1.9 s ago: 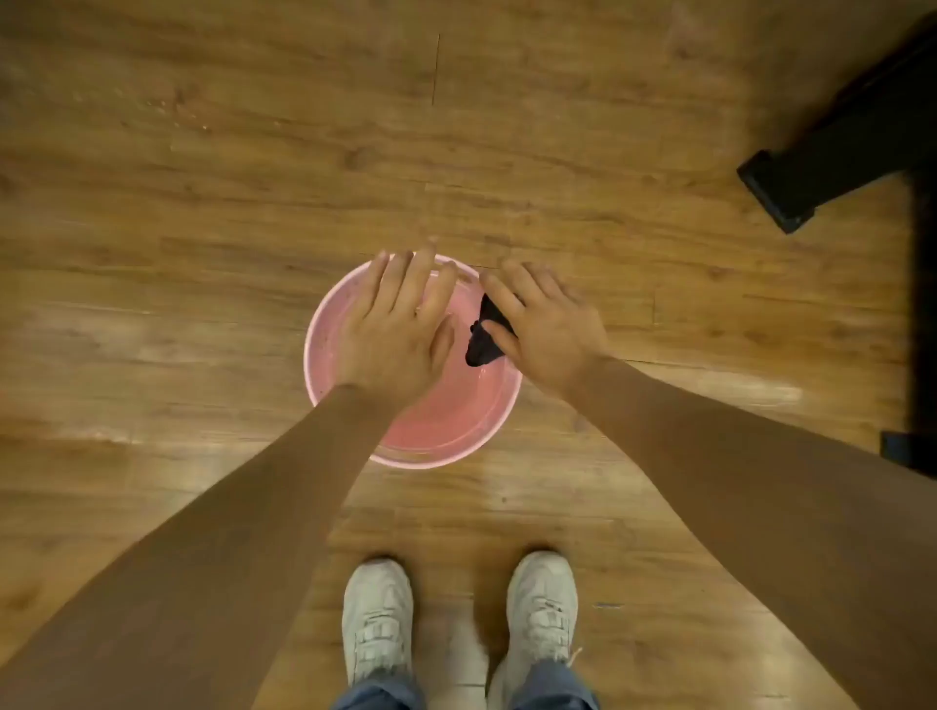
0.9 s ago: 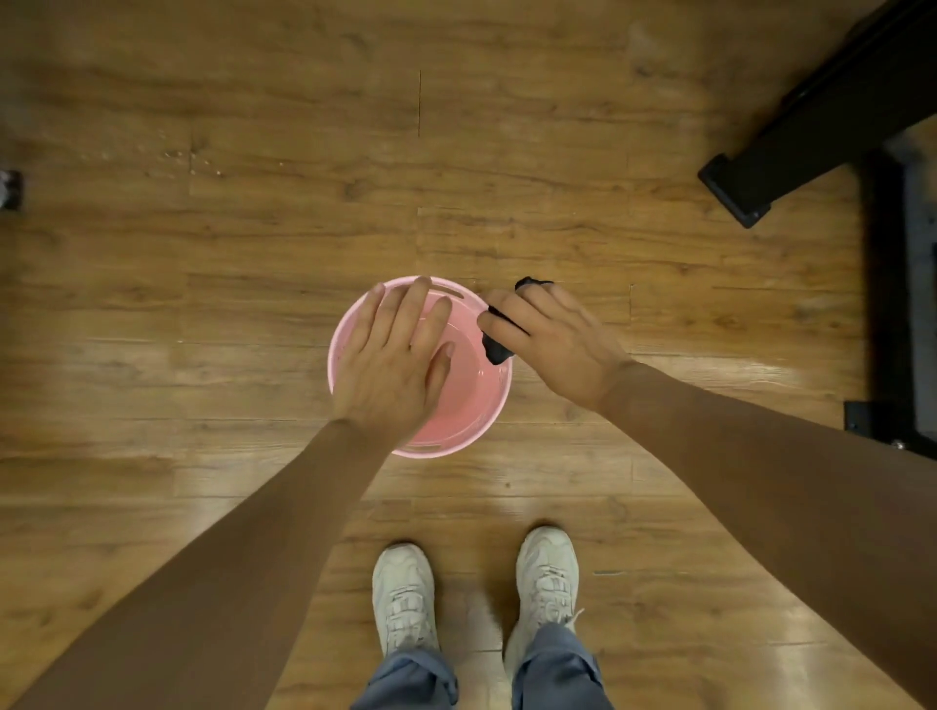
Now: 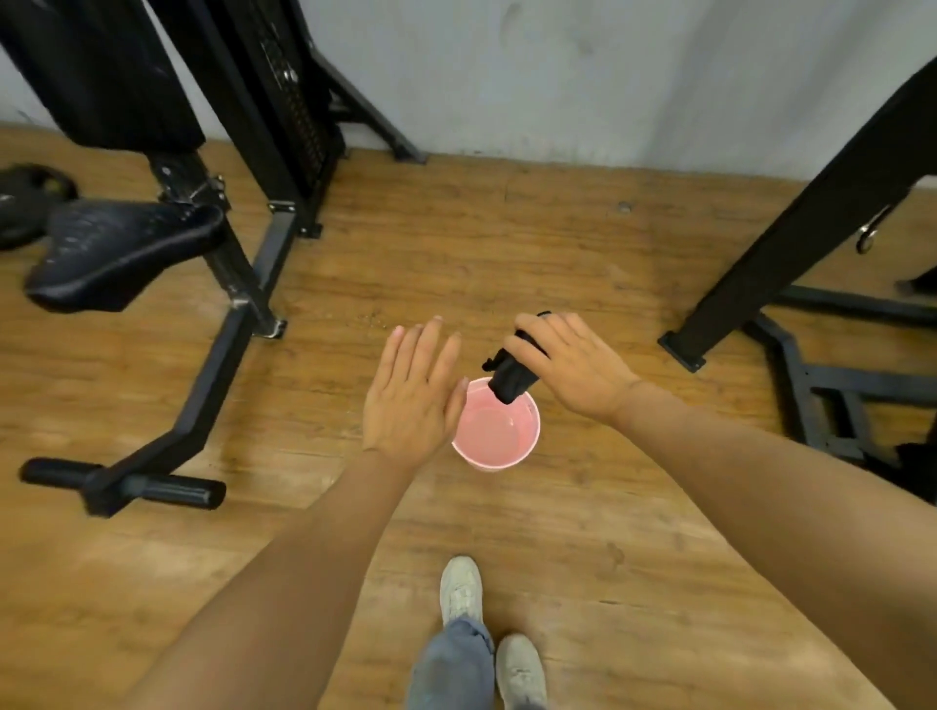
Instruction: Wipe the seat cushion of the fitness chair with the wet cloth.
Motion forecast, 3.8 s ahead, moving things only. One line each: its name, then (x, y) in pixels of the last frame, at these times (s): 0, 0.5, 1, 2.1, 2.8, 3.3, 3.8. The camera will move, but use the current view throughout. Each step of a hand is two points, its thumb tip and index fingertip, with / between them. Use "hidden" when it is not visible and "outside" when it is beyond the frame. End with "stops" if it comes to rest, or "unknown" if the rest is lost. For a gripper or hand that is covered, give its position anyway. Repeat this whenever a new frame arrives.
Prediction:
black cloth: (512, 370) (289, 434) outside outside (27, 161) (81, 192) (92, 200)
left hand: (457, 371)/(446, 332) (235, 453)/(209, 403) outside outside outside (42, 207)/(45, 206) (63, 214)/(64, 210)
right hand: (552, 351)/(514, 332) (317, 390)/(266, 377) outside (16, 173)/outside (55, 160)/(14, 133) (72, 206)/(69, 196) (74, 203)/(94, 189)

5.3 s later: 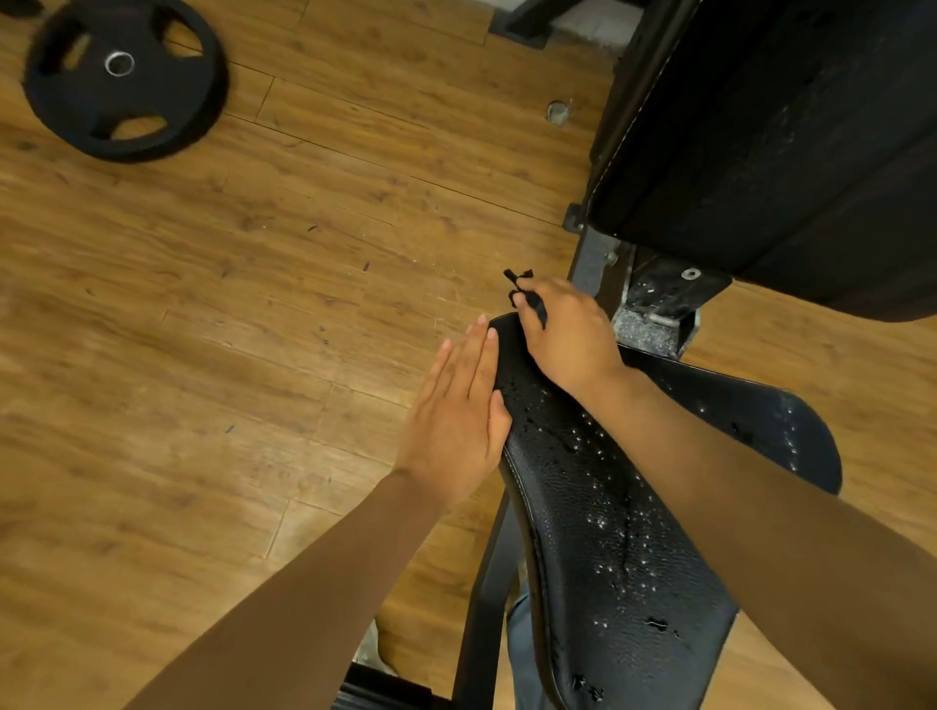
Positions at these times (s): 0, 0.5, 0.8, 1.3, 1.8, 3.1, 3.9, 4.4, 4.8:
black cloth: (530, 302) (548, 320) (550, 301) (571, 341) (567, 320) (625, 372) (650, 388) (669, 416) (677, 401)
left hand: (497, 382)/(483, 329) (517, 377)/(496, 325) (518, 379)/(508, 320) (530, 364)/(509, 325) (534, 361)/(510, 312) (558, 366)/(542, 317) (561, 366)/(545, 316) (563, 368)/(545, 313) (582, 375)/(543, 310)
right hand: (520, 296)/(520, 277) (538, 332)/(547, 296) (538, 299)/(546, 266) (550, 339)/(562, 326) (560, 310)/(548, 305) (629, 372)/(618, 346) (651, 368)/(636, 343) (663, 408)/(660, 368) (674, 401)/(674, 364)

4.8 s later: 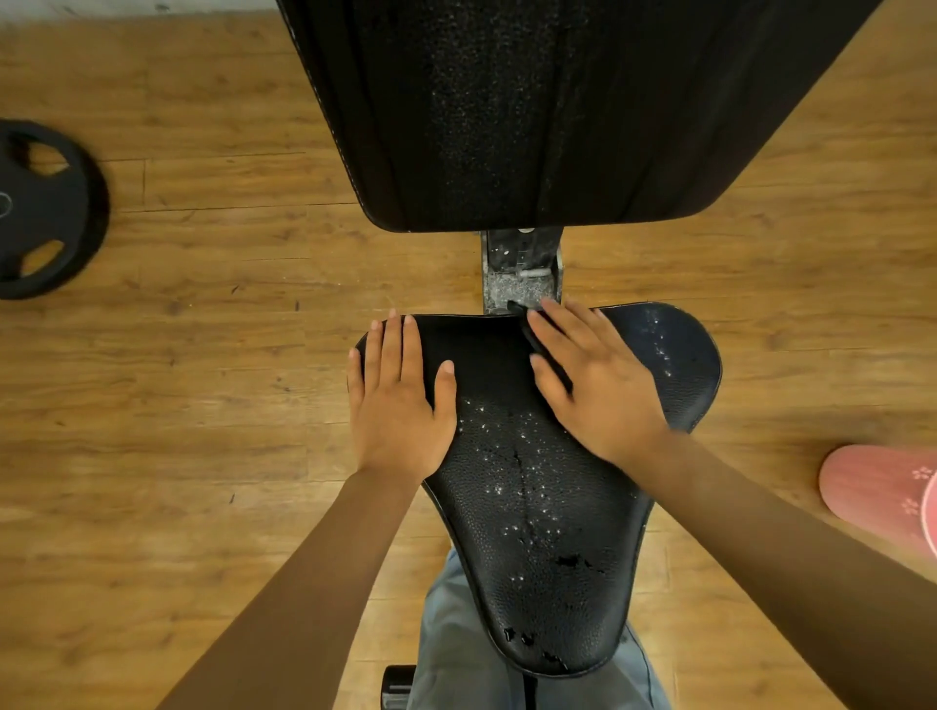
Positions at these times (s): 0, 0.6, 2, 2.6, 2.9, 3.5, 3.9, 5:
black cloth: (546, 353) (572, 370) (656, 302) (639, 345) (618, 403) (596, 413) (587, 338) (540, 354)
left hand: (444, 363)/(402, 313) (447, 361)/(402, 313) (447, 362)/(402, 316) (448, 363)/(400, 317) (446, 362)/(401, 316) (445, 368)/(403, 314) (446, 368)/(404, 316) (438, 382)/(409, 315)
right hand: (538, 356)/(538, 317) (570, 377)/(572, 330) (650, 298)/(650, 275) (641, 352)/(639, 316) (622, 414)/(623, 367) (598, 426)/(601, 373) (590, 348)/(591, 308) (546, 367)/(544, 325)

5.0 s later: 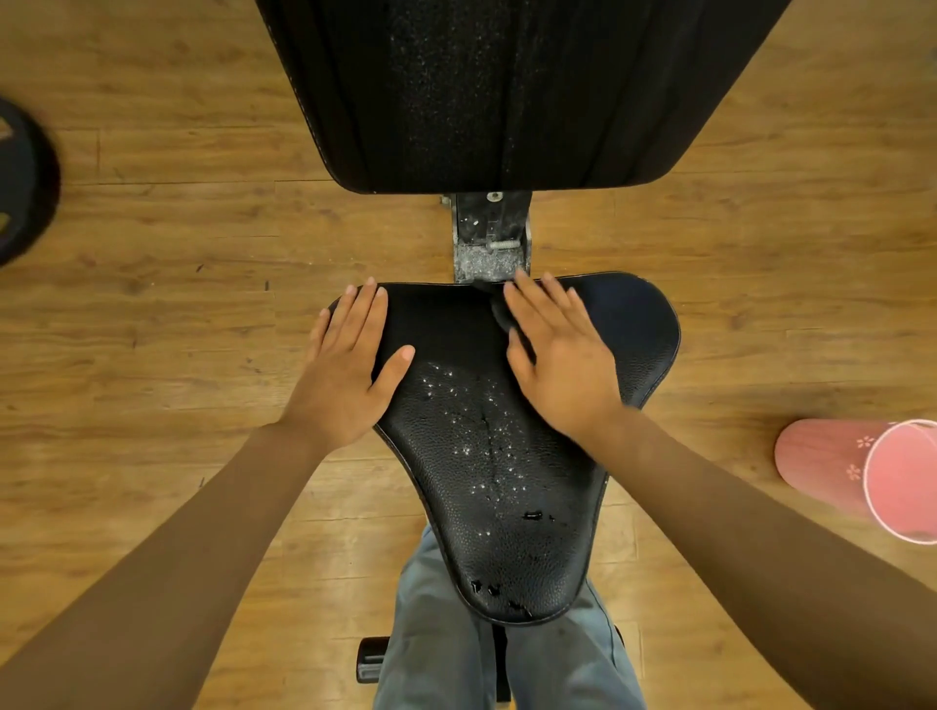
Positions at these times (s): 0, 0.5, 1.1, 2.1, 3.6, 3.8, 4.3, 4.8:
black cloth: (509, 319) (493, 390) (472, 405) (426, 424) (425, 439) (451, 480) (446, 488) (421, 505)
left hand: (408, 345)/(378, 281) (398, 348)/(379, 284) (396, 349)/(382, 286) (354, 338)/(385, 289) (358, 342)/(382, 295) (366, 345)/(383, 298) (377, 348)/(380, 294) (386, 344)/(376, 285)
right hand: (514, 331)/(514, 291) (500, 401)/(493, 349) (471, 407)/(462, 354) (428, 438)/(419, 384) (431, 447)/(419, 396) (456, 490)/(433, 437) (457, 502)/(439, 449) (432, 514)/(411, 466)

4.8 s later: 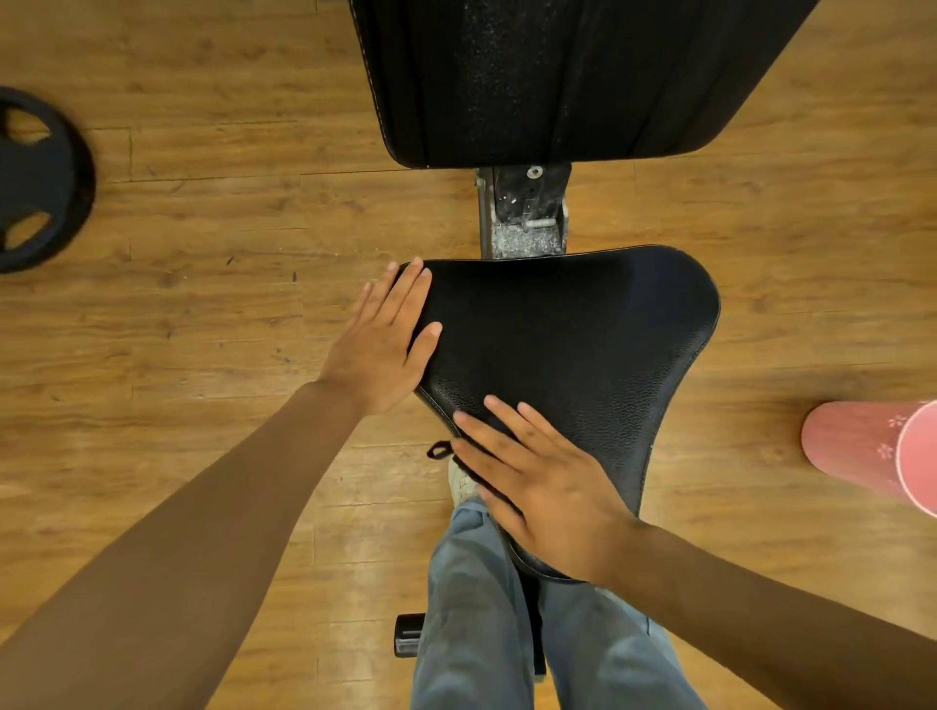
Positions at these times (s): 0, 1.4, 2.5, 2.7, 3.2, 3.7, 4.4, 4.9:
black cloth: (471, 471) (591, 377) (584, 462) (625, 346) (516, 545) (513, 538) (540, 445) (551, 353)
left hand: (432, 318)/(421, 262) (496, 360)/(419, 268) (488, 354)/(417, 280) (488, 354)/(417, 282) (487, 355)/(418, 284) (472, 354)/(417, 285) (470, 353)/(418, 293) (470, 358)/(419, 302)
right hand: (483, 479)/(460, 435) (603, 383)/(593, 339) (594, 469)/(577, 418) (638, 360)/(635, 315) (534, 548)/(510, 496) (531, 540)/(511, 487) (545, 462)/(546, 406) (555, 363)/(553, 324)

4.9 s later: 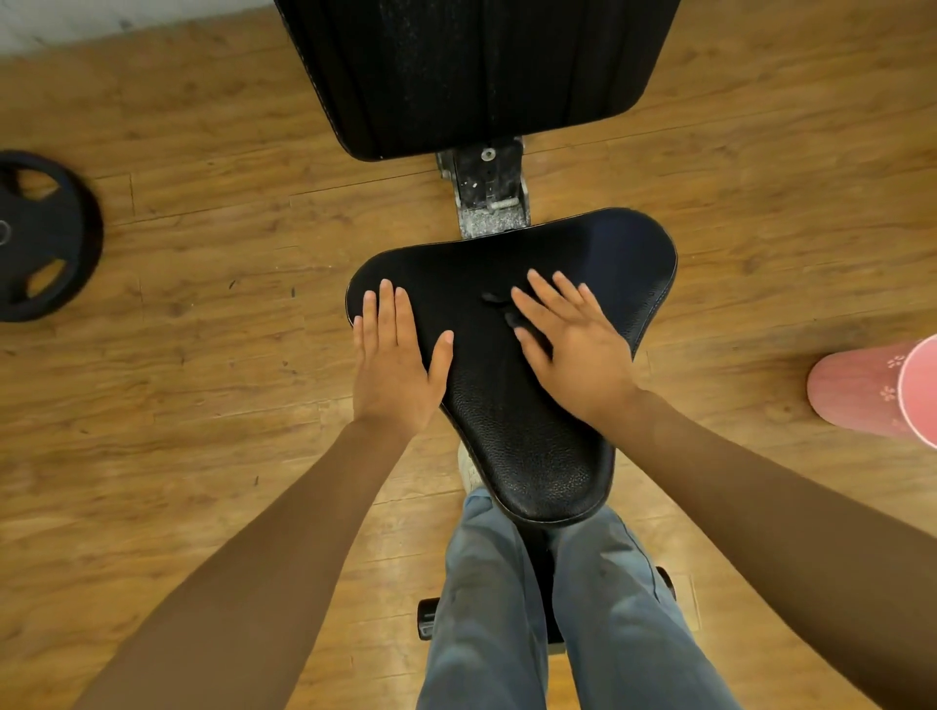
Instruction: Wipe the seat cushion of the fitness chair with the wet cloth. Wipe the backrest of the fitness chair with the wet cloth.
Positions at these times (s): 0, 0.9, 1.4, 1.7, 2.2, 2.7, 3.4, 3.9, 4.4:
black cloth: (518, 318) (563, 305) (612, 83) outside hidden hidden hidden hidden hidden
left hand: (444, 331)/(393, 286) (476, 309)/(457, 293) (510, 149)/(486, 126) outside unknown
right hand: (520, 325)/(518, 291) (566, 306)/(567, 289) (626, 62)/(609, 63) outside unknown

